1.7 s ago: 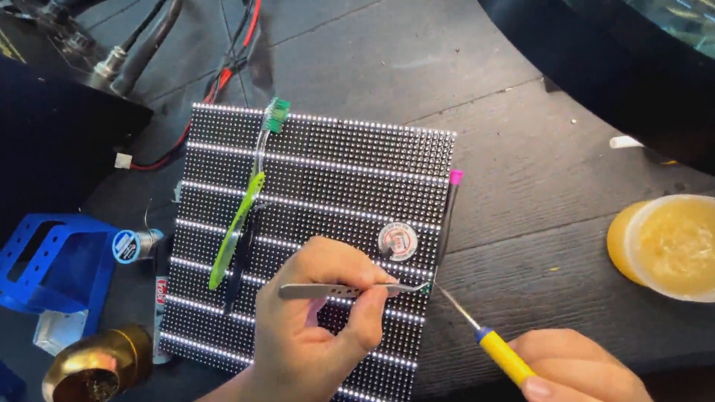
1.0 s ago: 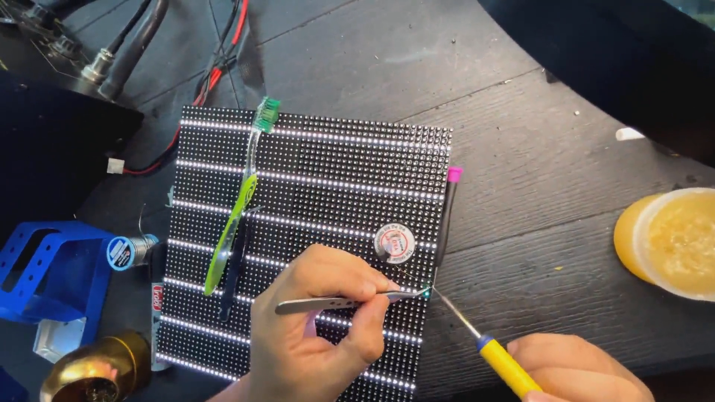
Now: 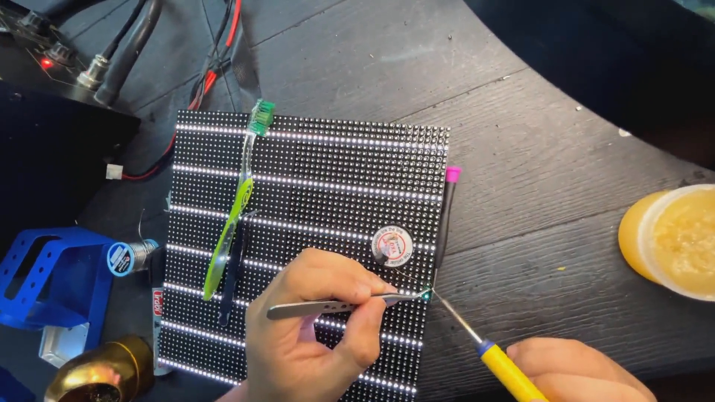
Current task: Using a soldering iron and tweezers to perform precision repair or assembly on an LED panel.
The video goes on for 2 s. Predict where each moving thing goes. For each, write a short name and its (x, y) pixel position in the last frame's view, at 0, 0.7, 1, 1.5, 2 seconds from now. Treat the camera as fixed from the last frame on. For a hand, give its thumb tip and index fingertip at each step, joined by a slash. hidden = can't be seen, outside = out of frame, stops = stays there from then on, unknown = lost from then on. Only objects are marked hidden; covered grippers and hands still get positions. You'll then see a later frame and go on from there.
right hand: (530, 401)/outside outside/(523, 395) outside/(511, 391) outside/(513, 375) outside/(510, 372)

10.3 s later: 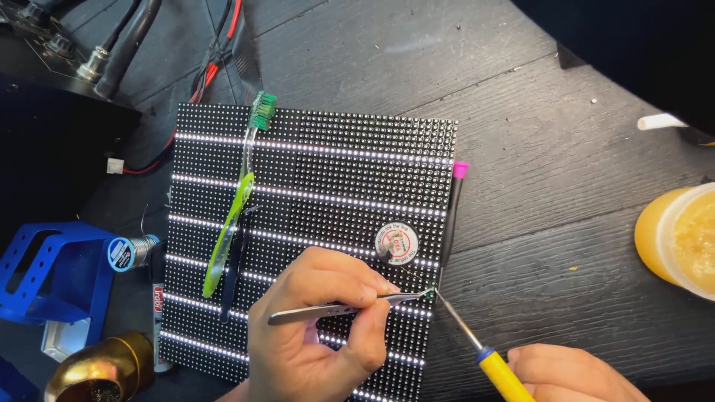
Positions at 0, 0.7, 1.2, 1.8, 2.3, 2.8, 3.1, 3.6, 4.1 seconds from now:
curved metal tweezers: (347, 308) (342, 310) (327, 322) (325, 299) (316, 332) (342, 315) (353, 314) stops
yellow and blue soldering iron: (506, 377) (519, 374) (515, 391) outside (531, 385) (522, 361) (518, 365) (513, 368) (517, 373)
left hand: (382, 298)/(371, 299) (373, 306)/(363, 301) (360, 321)/(352, 311) (360, 296)/(353, 285) (346, 327)/(335, 319) (365, 312)/(358, 306) (380, 314)/(375, 308) stops
right hand: outside/(523, 365) outside outside outside outside outside/(528, 401) outside outside outside

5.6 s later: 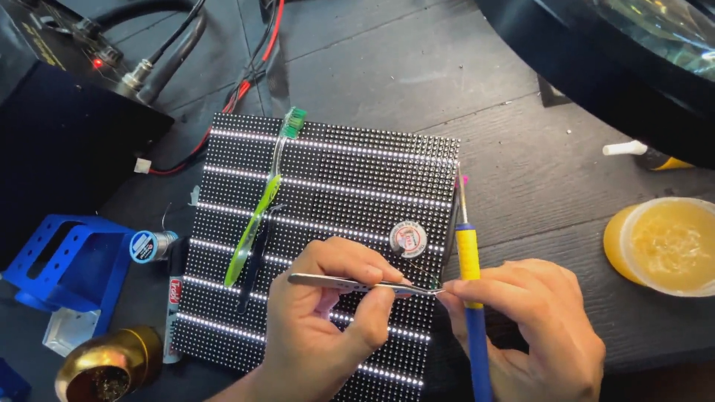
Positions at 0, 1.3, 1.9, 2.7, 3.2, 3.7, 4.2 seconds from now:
curved metal tweezers: (361, 285) (362, 285) (363, 284) (364, 289) (372, 301) (373, 298) (363, 321)
yellow and blue soldering iron: (469, 266) (470, 267) (474, 267) (531, 280) (538, 350) (531, 338) (526, 363)
left hand: (388, 292)/(376, 282) (388, 293)/(376, 279) (391, 288)/(376, 280) (382, 290)/(376, 283) (396, 300)/(390, 293) (394, 305)/(387, 300) (393, 326)/(397, 315)
right hand: (444, 282)/(459, 288) (446, 285)/(461, 292) (450, 285)/(461, 292) (544, 348)/(553, 307) outside/(551, 380) outside/(546, 364) outside/(506, 400)

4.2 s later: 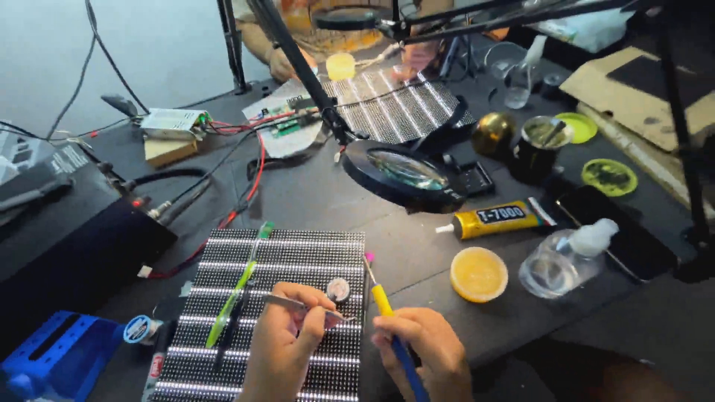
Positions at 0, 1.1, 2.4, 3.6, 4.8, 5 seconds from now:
curved metal tweezers: (307, 309) (297, 324) (295, 306) (314, 290) (320, 294) (320, 294)
yellow and blue soldering iron: (383, 304) (354, 317) (398, 313) (428, 391) (429, 397) (429, 399)
left hand: (323, 308)/(326, 307) (313, 326)/(316, 325) (314, 305)/(314, 304) (329, 292)/(320, 284) (332, 296)/(326, 288) (332, 295)/(326, 289)
right hand: (378, 334)/(377, 324) (339, 347)/(345, 333) (387, 341)/(395, 325) outside outside/(433, 400) outside/(434, 401)

